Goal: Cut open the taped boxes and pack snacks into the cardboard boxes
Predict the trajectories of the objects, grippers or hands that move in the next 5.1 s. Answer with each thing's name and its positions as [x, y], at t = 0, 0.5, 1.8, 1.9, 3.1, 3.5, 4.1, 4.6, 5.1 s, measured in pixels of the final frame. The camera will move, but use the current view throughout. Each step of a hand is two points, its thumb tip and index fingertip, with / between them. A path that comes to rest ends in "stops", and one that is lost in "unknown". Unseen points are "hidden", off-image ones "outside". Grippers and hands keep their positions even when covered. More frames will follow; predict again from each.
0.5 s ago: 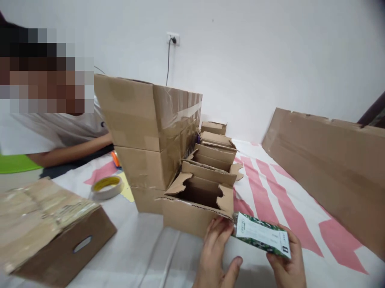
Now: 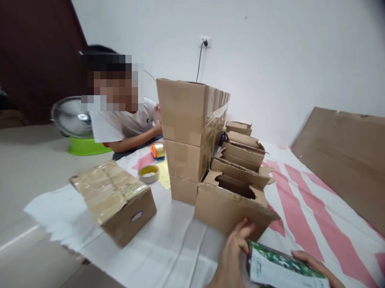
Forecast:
green and white snack pack: [270, 254] [243, 260] [227, 238] [228, 238] hidden hidden [204, 238] stops
taped cardboard box with handle slot: [115, 200] [115, 200] [115, 200] [115, 200] [115, 200] [114, 231] outside outside outside

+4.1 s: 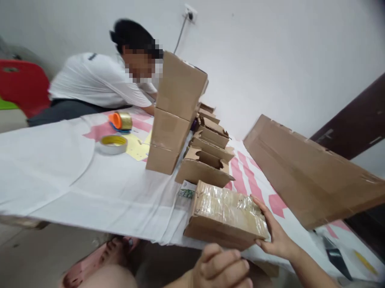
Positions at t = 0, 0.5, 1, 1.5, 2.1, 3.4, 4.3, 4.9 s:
green utility knife: hidden [291, 242] hidden hidden [270, 228] [222, 191] [258, 196] [277, 216]
right hand: [254, 239]/[254, 200] [252, 241]/[251, 203] [239, 241]/[236, 204] [243, 218]/[239, 207] [267, 228]/[264, 223] [220, 191]/[219, 194] [241, 203]/[244, 204] [268, 214]/[266, 216]

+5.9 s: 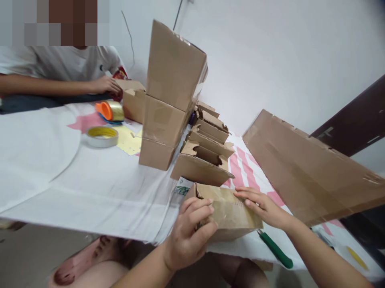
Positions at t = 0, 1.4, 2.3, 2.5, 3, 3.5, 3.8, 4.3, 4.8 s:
taped cardboard box with handle slot: [226, 213] [238, 231] [235, 233] [235, 233] [234, 230] [236, 225] [230, 222] [228, 222] [227, 219]
left hand: [206, 224]/[217, 228] [218, 238]/[226, 240] [215, 222]/[222, 225] [214, 221]/[221, 225] [213, 217]/[214, 211] [224, 234]/[221, 225] [221, 221]/[219, 217] stops
right hand: [244, 203]/[233, 195] [254, 209]/[241, 202] [247, 220]/[244, 217] [247, 223]/[244, 218] [251, 201]/[247, 199] [250, 204]/[245, 203] [247, 231]/[243, 224] [243, 231]/[240, 234] [243, 214]/[242, 219]

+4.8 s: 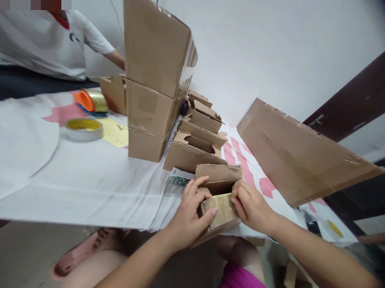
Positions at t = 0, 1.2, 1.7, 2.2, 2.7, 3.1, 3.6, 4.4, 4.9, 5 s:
taped cardboard box with handle slot: [219, 203] [228, 199] [235, 198] [239, 213] [237, 214] [235, 217] [235, 216] stops
left hand: [213, 208]/[212, 203] [216, 207]/[218, 200] [222, 216]/[229, 206] [227, 222]/[229, 210] [229, 226]/[231, 211] stops
right hand: [235, 198]/[233, 202] [274, 211]/[271, 212] unknown

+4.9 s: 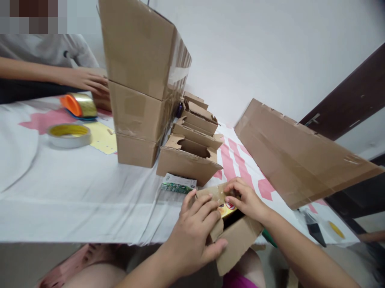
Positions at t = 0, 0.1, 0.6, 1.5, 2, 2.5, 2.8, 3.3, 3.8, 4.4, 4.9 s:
left hand: [224, 237]/[226, 218] [224, 237]/[226, 218] [224, 240]/[225, 219] [224, 238]/[224, 211] [222, 237]/[223, 213] [220, 237]/[223, 209] [220, 236]/[223, 213] [220, 236]/[223, 209] [221, 236]/[223, 210] [222, 237]/[223, 213] [220, 237]/[223, 216]
right hand: [226, 197]/[226, 192] [227, 197]/[226, 193] [228, 199]/[224, 193] [230, 202]/[226, 201] [230, 199]/[228, 203] [234, 201]/[231, 185] [235, 195]/[234, 184] [232, 202]/[229, 199] [231, 197]/[230, 203] [231, 192]/[232, 197] [253, 189]/[252, 191]

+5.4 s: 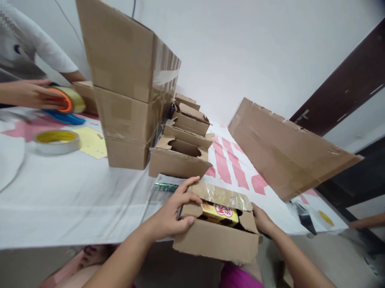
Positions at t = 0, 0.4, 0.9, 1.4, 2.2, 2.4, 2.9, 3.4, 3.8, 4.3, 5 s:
green utility knife: [259, 205] [264, 190] [238, 189] [247, 185] [244, 187] [244, 189] [248, 195] [244, 200] [252, 195] [247, 193] [248, 198]

